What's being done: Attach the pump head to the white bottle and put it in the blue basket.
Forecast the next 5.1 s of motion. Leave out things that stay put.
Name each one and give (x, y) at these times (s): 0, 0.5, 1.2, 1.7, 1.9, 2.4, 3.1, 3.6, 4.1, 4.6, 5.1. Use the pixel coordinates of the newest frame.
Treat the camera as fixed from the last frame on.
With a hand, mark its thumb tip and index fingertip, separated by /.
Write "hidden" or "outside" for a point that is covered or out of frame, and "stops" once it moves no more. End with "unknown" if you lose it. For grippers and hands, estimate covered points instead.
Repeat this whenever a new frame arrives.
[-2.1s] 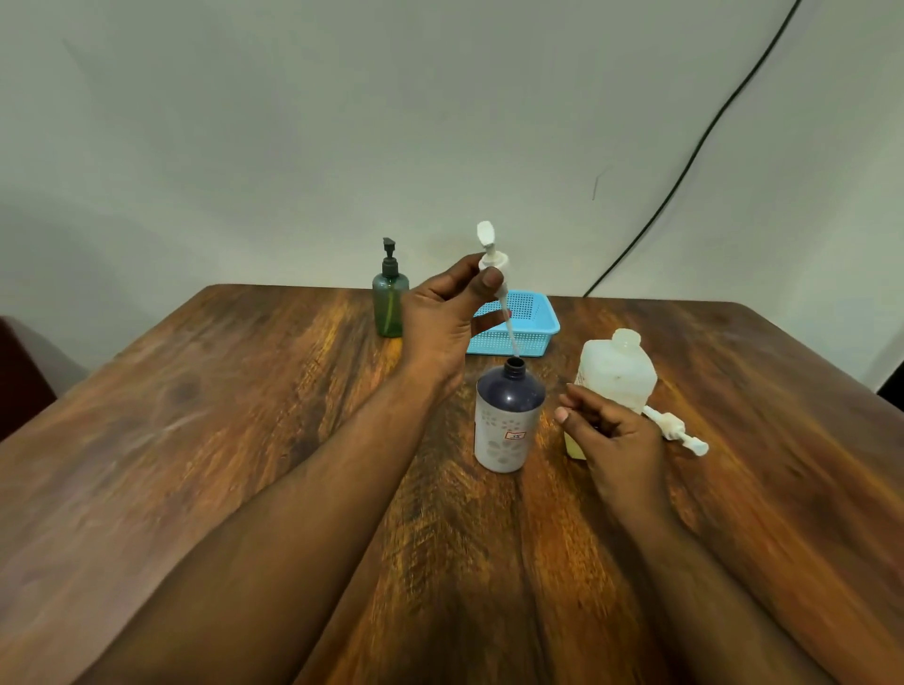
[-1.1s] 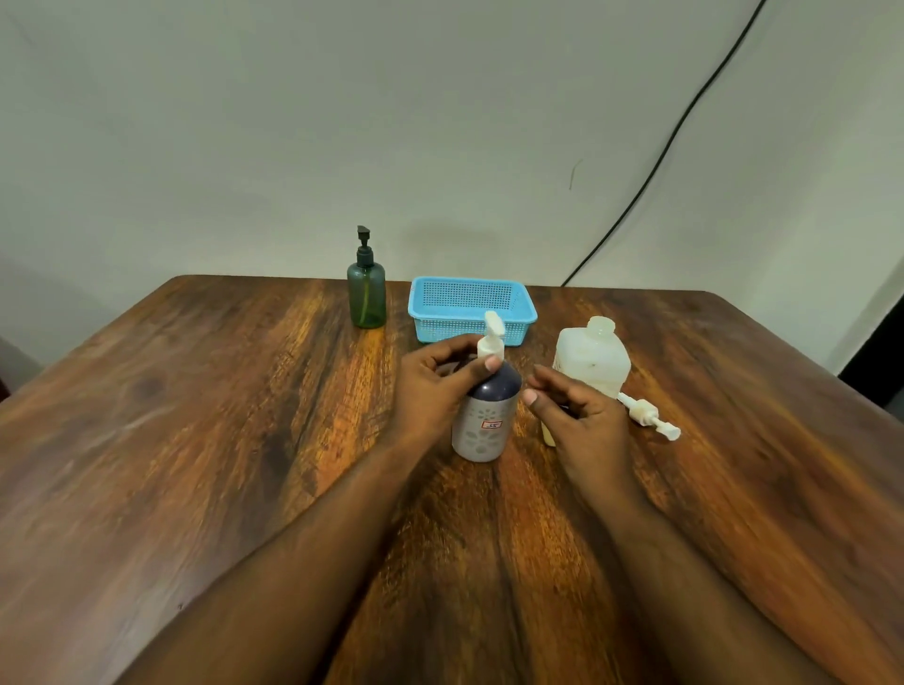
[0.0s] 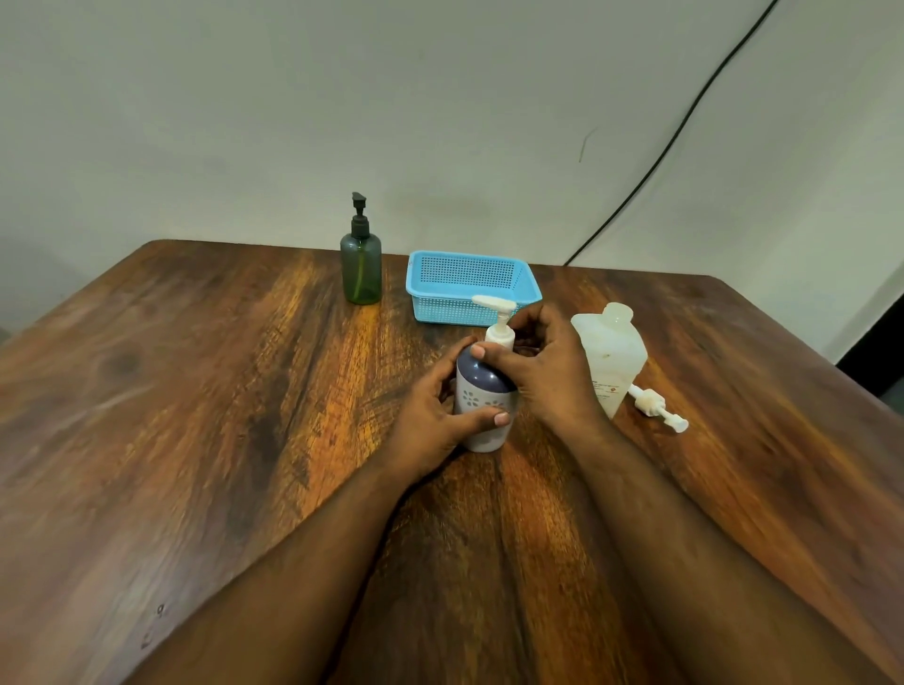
white bottle with purple top: (484, 398) (487, 396) (486, 397) (482, 397) (482, 397) (482, 401) (483, 394) (482, 394) (479, 395) (485, 398) (489, 234)
white pump head: (500, 331) (495, 328) (500, 334) (500, 336) (501, 334) (504, 334) (497, 331) (496, 331) (499, 331) (501, 332) (512, 168)
left hand: (504, 416)/(481, 339) (504, 412)/(482, 333) (505, 419)/(475, 338) (497, 423)/(480, 352) (499, 422)/(481, 350) (500, 421)/(484, 350) (504, 415)/(481, 343) (506, 413)/(484, 337) (500, 413)/(477, 344) (436, 411)/(435, 339) (452, 397)/(443, 343)
right hand: (475, 343)/(507, 318) (499, 342)/(486, 309) (491, 347)/(507, 317) (487, 356)/(526, 332) (495, 344)/(505, 323) (469, 343)/(504, 329) (486, 347)/(485, 309) (482, 345)/(490, 306) (481, 338)/(490, 316) (482, 338)/(491, 323) (493, 180)/(496, 199)

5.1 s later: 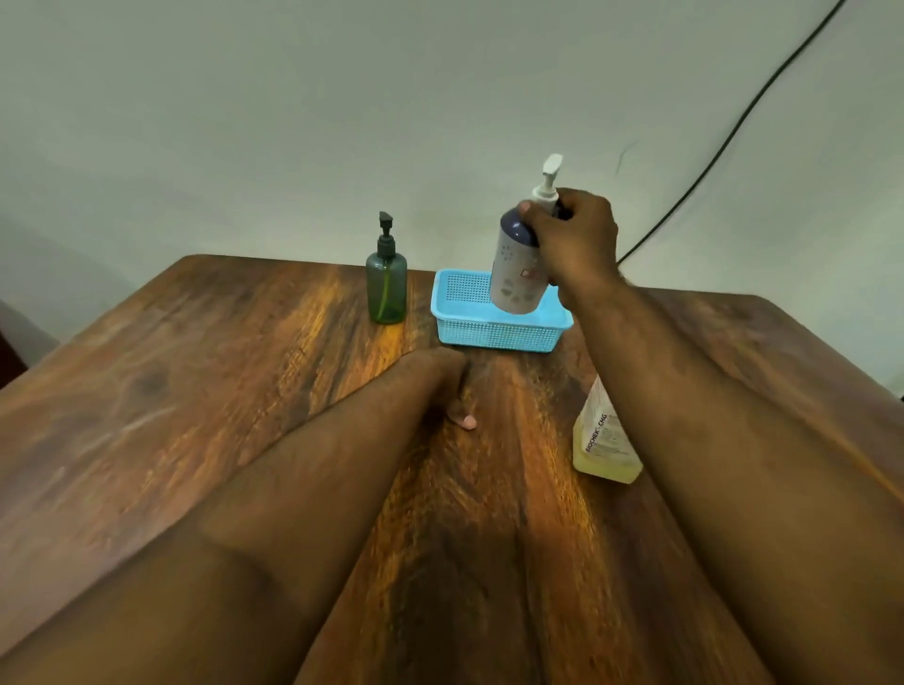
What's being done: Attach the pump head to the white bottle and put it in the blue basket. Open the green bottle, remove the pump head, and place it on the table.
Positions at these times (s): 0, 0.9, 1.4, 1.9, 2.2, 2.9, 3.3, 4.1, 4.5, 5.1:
white bottle with purple top: (518, 263) (531, 294) stops
white pump head: (545, 192) (542, 254) stops
green bottle: (387, 288) (387, 288) (387, 288) (377, 285) (367, 282) (501, 425) (501, 435) stops
dark green pump head with yellow tube: (386, 243) (386, 243) (386, 243) (380, 241) (364, 238) (515, 369) (516, 371) (514, 368) stops
left hand: (475, 428)/(467, 367) (474, 423)/(471, 363) (364, 393)/(347, 320) (366, 390)/(351, 338) (369, 389)/(353, 336) (506, 484)/(490, 385) (510, 459)/(493, 388) (502, 459)/(491, 394) stops
right hand: (524, 204)/(527, 224) (523, 245)/(569, 235) (406, 298)/(416, 276) (350, 280)/(387, 251) (359, 277)/(376, 244) (488, 428)/(525, 370) (493, 385)/(522, 361) (495, 386)/(529, 331) (504, 382)/(514, 343) (503, 377)/(519, 327)

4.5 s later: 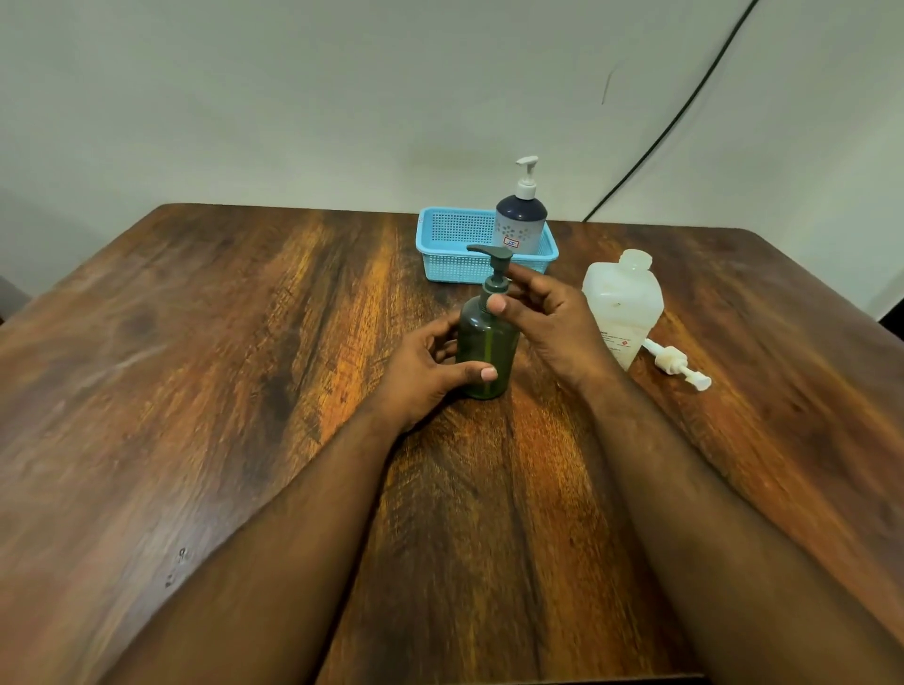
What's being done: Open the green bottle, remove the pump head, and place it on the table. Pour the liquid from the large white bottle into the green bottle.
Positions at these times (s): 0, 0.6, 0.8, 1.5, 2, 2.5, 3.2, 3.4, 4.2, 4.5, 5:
dark green pump head with yellow tube: (496, 282) (497, 279) (497, 281) (495, 273) (502, 268) (521, 235) (584, 149) (458, 213) (362, 388) (366, 370) (366, 370)
left hand: (488, 376)/(474, 319) (487, 375)/(474, 318) (488, 375)/(474, 316) (489, 375)/(472, 319) (487, 375)/(471, 318) (485, 376)/(473, 318) (480, 375)/(467, 310) (429, 345)/(396, 290) (289, 354)/(301, 341) (288, 330)/(279, 295) (504, 281)/(460, 247)
right hand: (488, 300)/(497, 263) (486, 295)/(501, 244) (480, 291)/(494, 244) (492, 296)/(516, 214) (502, 287)/(509, 228) (514, 247)/(518, 193) (573, 176)/(598, 100) (454, 242)/(440, 177) (364, 387)/(339, 379) (397, 344)/(372, 320) (664, 241)/(655, 231)

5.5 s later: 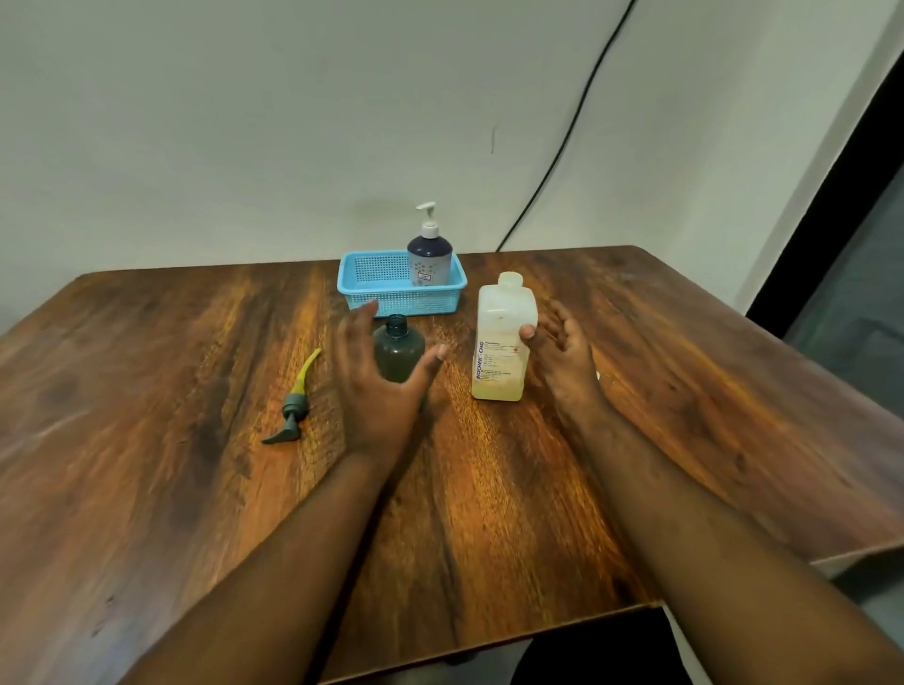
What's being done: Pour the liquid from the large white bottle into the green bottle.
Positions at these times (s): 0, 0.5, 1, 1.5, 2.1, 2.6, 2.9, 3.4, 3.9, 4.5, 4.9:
large translucent white bottle: (503, 339) (502, 335) (463, 306) (459, 306) (452, 306) stops
left hand: (444, 346)/(370, 297) (445, 363)/(407, 328) (426, 372)/(382, 318) (427, 372)/(380, 315) (424, 372)/(366, 314) stops
right hand: (516, 323)/(553, 303) (487, 344)/(523, 307) (462, 338)/(476, 266) (467, 337)/(467, 263) (463, 332)/(457, 255) (462, 329)/(452, 255) stops

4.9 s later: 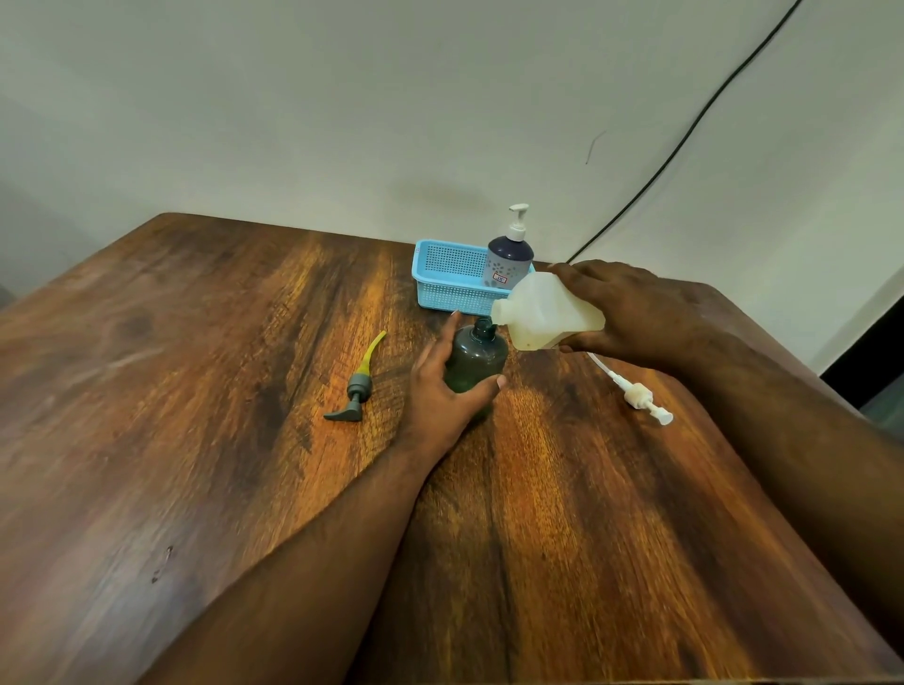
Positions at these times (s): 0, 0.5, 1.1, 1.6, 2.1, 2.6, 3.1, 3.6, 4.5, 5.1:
large translucent white bottle: (548, 312) (547, 312) (546, 311) (546, 311) (546, 310) (546, 310) (545, 309) (546, 310) (546, 319) (550, 336)
left hand: (501, 379)/(451, 308) (460, 344)/(457, 313) stops
right hand: (556, 343)/(548, 262) (558, 341)/(549, 261) (556, 341)/(548, 262) (555, 340)/(547, 261) (557, 341)/(548, 261) (559, 339)/(548, 261) (560, 340)/(548, 260) (560, 341)/(549, 260) (550, 343)/(552, 265) (554, 361)/(559, 283)

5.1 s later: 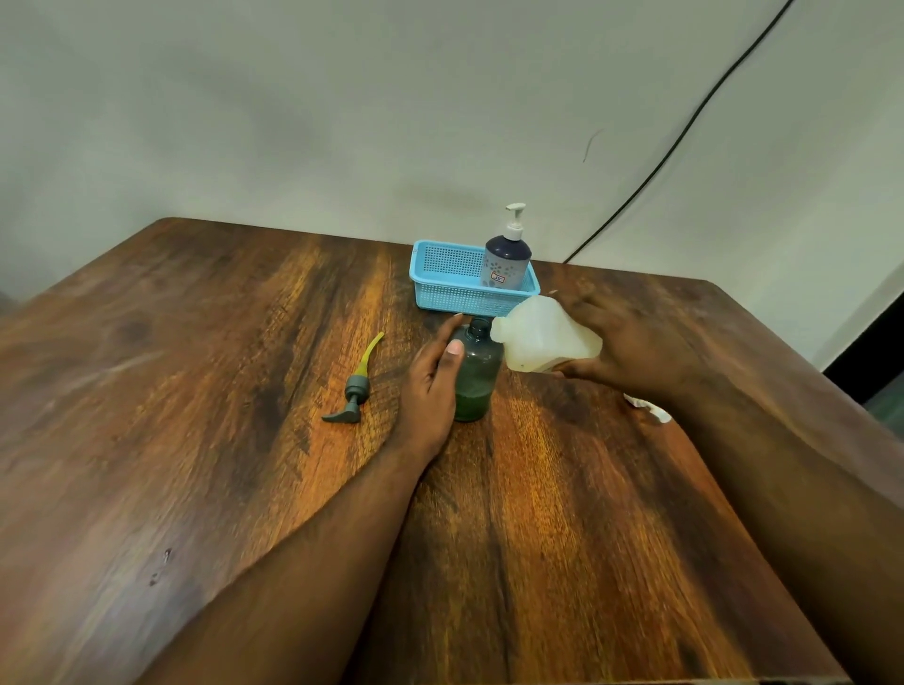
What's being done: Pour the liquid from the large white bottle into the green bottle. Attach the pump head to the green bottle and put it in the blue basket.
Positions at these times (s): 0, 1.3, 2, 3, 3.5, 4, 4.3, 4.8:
dark green pump head with yellow tube: (356, 387) (356, 387) (357, 386) (569, 232) (498, 292) (486, 317) stops
large translucent white bottle: (545, 335) (562, 365) stops
left hand: (453, 342)/(460, 312) (448, 339)/(436, 307) (297, 360)/(299, 343) (472, 378)/(441, 327) (479, 403)/(458, 336) stops
right hand: (551, 360)/(555, 281) (514, 431)/(561, 396) (354, 402)/(337, 381) (564, 228)/(559, 212) (493, 289)/(488, 287) (488, 322)/(472, 305) (482, 322)/(475, 302) (468, 337)/(485, 312)

